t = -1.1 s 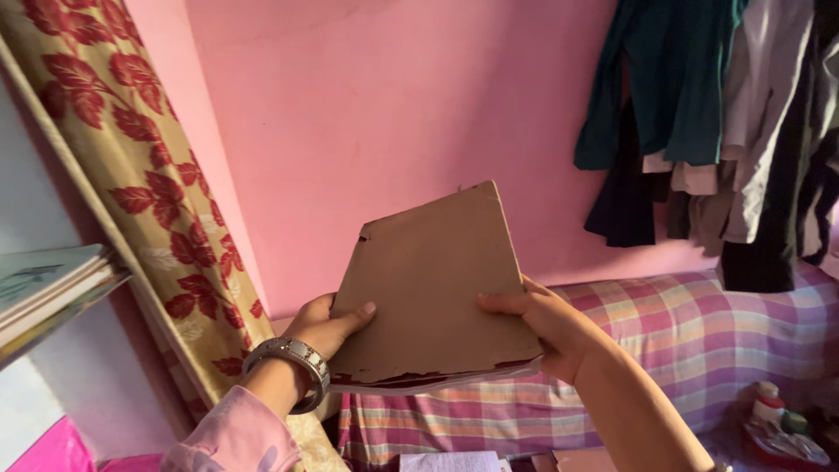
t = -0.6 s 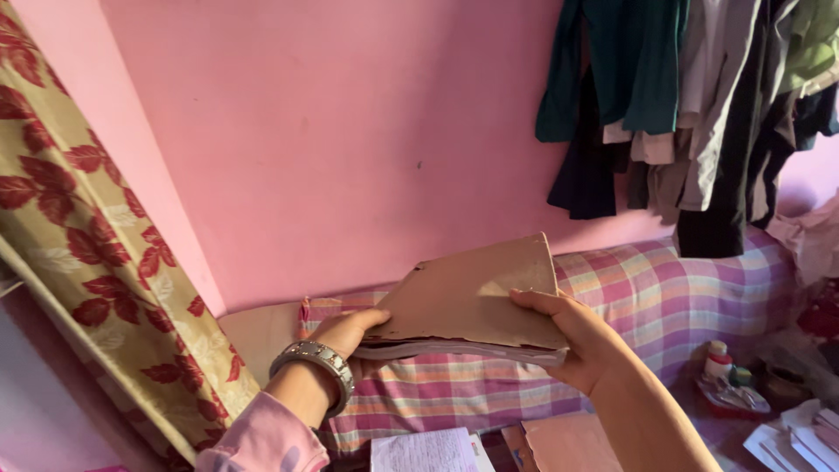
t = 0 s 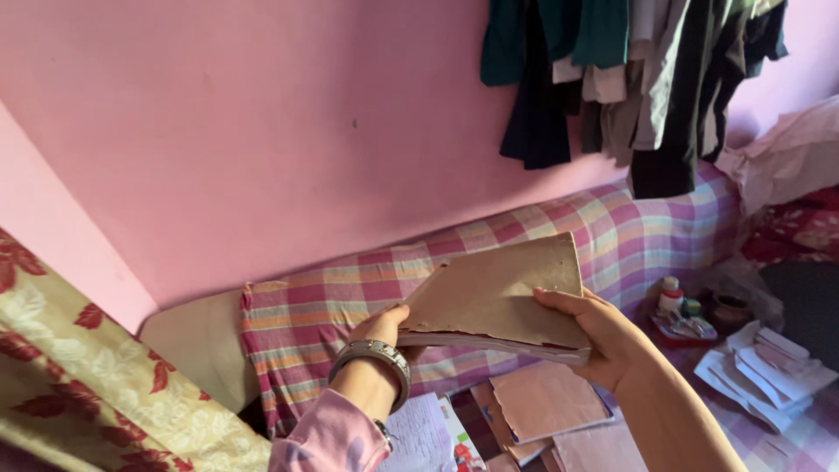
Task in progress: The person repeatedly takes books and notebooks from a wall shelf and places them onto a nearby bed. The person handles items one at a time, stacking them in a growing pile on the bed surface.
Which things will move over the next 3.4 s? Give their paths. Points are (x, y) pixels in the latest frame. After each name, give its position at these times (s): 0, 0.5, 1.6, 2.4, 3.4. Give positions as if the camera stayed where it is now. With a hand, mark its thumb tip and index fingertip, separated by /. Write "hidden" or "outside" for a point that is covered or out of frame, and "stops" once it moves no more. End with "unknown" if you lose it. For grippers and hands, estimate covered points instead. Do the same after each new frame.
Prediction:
brown paper-covered notebook bundle: (498, 299) (552, 349) (632, 449) (633, 468) (632, 463)
left hand: (406, 310)/(407, 310) (464, 344)/(459, 338) (557, 432)/(554, 431) (580, 430)/outside (603, 464)/(577, 437)
right hand: (544, 289)/(539, 291) (593, 334)/(586, 341) (665, 453)/(664, 449) outside outside

